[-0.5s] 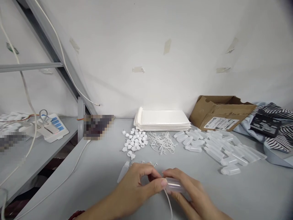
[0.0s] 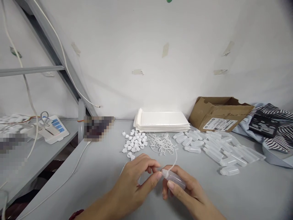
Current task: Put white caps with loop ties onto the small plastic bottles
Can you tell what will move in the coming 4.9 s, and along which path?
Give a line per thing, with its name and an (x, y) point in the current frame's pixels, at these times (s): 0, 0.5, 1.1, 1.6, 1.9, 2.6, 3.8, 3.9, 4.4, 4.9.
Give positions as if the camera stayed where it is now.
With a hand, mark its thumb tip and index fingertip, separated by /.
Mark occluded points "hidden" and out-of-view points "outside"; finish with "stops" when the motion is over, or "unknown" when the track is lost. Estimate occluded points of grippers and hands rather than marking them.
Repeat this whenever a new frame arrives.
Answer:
small translucent plastic bottle: (174, 179) (173, 183) (169, 185) (160, 194) (163, 191) (169, 181) (150, 175) (149, 174) (146, 174) (143, 178)
white loop tie: (175, 160) (168, 165) (177, 167) (173, 174) (170, 178) (181, 170) (160, 167) (157, 166) hidden hidden
left hand: (159, 173)/(161, 176) (163, 180)/(166, 178) (158, 180)/(172, 170) (161, 192)/(166, 172) (153, 176)/(144, 142) (162, 184)/(170, 170) (145, 185)/(153, 168) (144, 183)/(152, 166) (143, 185)/(147, 172) (139, 189)/(146, 172)
right hand: (166, 180)/(159, 178) (167, 183)/(157, 180) (165, 178)/(158, 184) (152, 204)/(156, 207) (156, 193)/(158, 203) (167, 184)/(157, 179) (158, 168)/(153, 168) (156, 164)/(151, 166) (153, 164)/(149, 169) (153, 167)/(146, 171)

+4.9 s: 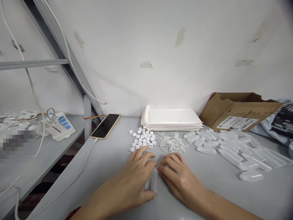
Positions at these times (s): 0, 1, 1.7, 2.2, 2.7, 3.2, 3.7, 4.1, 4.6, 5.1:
small translucent plastic bottle: (189, 134) (189, 134) (189, 134) (189, 134) (189, 134) (189, 134) (189, 136) (187, 133) (195, 132) (181, 151)
left hand: (150, 193)/(157, 174) (147, 197)/(150, 168) (146, 187)/(148, 172) (150, 191)/(150, 169) (155, 170)/(150, 159) (152, 163)/(147, 157) (152, 160)/(147, 156) (151, 156)/(147, 156) (148, 151)/(148, 155) (153, 140)/(158, 140)
right hand: (165, 169)/(157, 173) (153, 202)/(156, 173) (153, 199)/(158, 174) (154, 208)/(159, 174) (154, 195)/(161, 170) (193, 138)/(189, 136) (195, 139)/(188, 139) (194, 144)/(188, 144) (191, 132)/(187, 130) (187, 155)/(187, 151)

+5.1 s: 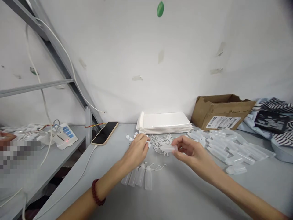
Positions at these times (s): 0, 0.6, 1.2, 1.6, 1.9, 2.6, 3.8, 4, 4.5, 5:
small translucent plastic bottle: (168, 149) (180, 154) (175, 156) (176, 157) (174, 158) (173, 162) (173, 171) (174, 171) (172, 174) (156, 173)
white loop tie: hidden (158, 142) (155, 160) (160, 165) (162, 169) (169, 174) (180, 164) (182, 160) (180, 160) (166, 158)
left hand: (147, 142)/(152, 141) (157, 140)/(158, 143) (160, 154)/(157, 162) (163, 160)/(159, 169) (167, 163)/(162, 172) (169, 170)/(163, 178) (171, 173)/(172, 157) (173, 178)/(174, 158) (171, 175)/(176, 159) (155, 182)/(162, 162)
right hand: (173, 151)/(174, 148) (180, 153)/(193, 160) (179, 157)/(190, 161) (179, 158)/(189, 160) (178, 159)/(187, 162) (178, 163)/(185, 166) (175, 165)/(177, 168) (176, 165)/(175, 166) (174, 167)/(171, 166) (180, 172)/(175, 173)

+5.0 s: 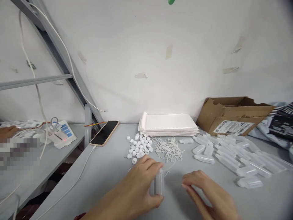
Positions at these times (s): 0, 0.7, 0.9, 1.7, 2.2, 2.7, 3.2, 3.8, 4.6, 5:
small translucent plastic bottle: (159, 183) (158, 188) (158, 188) (157, 189) (157, 187) stops
white loop tie: (171, 167) hidden hidden hidden (166, 175) stops
small translucent plastic bottle: (186, 141) (186, 141) (186, 141) (186, 141) (186, 141) (186, 141) (184, 139) (188, 142) (176, 167) (175, 171)
white loop tie: hidden hidden hidden hidden hidden hidden (152, 136) (155, 137) (162, 159) (162, 166)
left hand: (158, 194)/(165, 170) (159, 200)/(162, 182) (159, 200)/(161, 184) (158, 202)/(159, 184) (167, 197)/(161, 174) (159, 146)/(161, 150) (153, 131)/(155, 132) (157, 134)/(159, 134) (162, 155)/(167, 158) (163, 164)/(168, 166)
right hand: (186, 185)/(182, 186) (168, 194)/(161, 184) (168, 194)/(161, 184) (166, 198)/(159, 190) (182, 178)/(172, 171) (193, 146)/(187, 144) (189, 143)/(184, 141) (193, 145)/(188, 140) (178, 170)/(172, 161) (180, 173)/(172, 165)

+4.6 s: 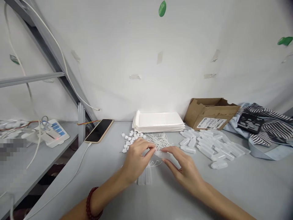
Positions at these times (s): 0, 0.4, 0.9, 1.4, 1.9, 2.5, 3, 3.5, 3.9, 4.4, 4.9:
small translucent plastic bottle: (163, 155) (163, 158) (163, 161) (163, 164) (164, 165) (165, 167) (160, 169) (163, 172) (163, 173) (163, 173) (161, 175)
white loop tie: (153, 151) (153, 156) (159, 155) (155, 153) (158, 154) (162, 153) (161, 153) (160, 154) (163, 155) (165, 154) (164, 158)
left hand: (153, 147)/(158, 150) (153, 155)/(158, 156) (155, 162)/(165, 157) (157, 163)/(162, 163) (157, 165)/(165, 162) (170, 181)/(166, 161) (167, 179)/(164, 157) (166, 181)/(167, 160) (164, 181)/(165, 166) (164, 180)/(163, 165) (161, 183)/(162, 168)
right hand: (166, 158)/(161, 152) (167, 161)/(161, 155) (166, 166)/(160, 155) (167, 169)/(159, 156) (165, 171)/(160, 160) (163, 164)/(161, 159) (160, 171)/(158, 163) (164, 159)/(160, 163) (164, 161)/(167, 165) (165, 157)/(167, 164) (163, 164)/(165, 170)

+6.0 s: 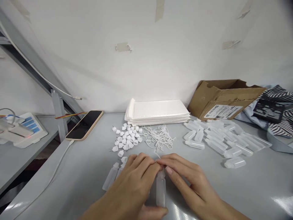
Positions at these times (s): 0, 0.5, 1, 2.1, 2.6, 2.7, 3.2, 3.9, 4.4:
small translucent plastic bottle: (161, 189) (154, 177) (153, 179) (156, 179) (153, 181) (153, 182) (157, 186) (154, 183) (153, 182)
white loop tie: (158, 156) (160, 158) (159, 160) (157, 154) (157, 154) (159, 161) stops
left hand: (159, 195)/(163, 176) (157, 190)/(153, 171) (157, 197)/(152, 170) (161, 208)/(164, 167) (156, 199)/(159, 174) (155, 198)/(158, 175) (160, 200)/(164, 184) (161, 206)/(157, 176) (161, 210)/(154, 176)
right hand: (170, 171)/(154, 162) (172, 172)/(155, 165) (166, 176)/(154, 167) (184, 149)/(177, 144) (174, 167)/(165, 166) (170, 173)/(161, 174) (169, 172)/(161, 174) (165, 180)/(157, 176) (162, 186)/(156, 177)

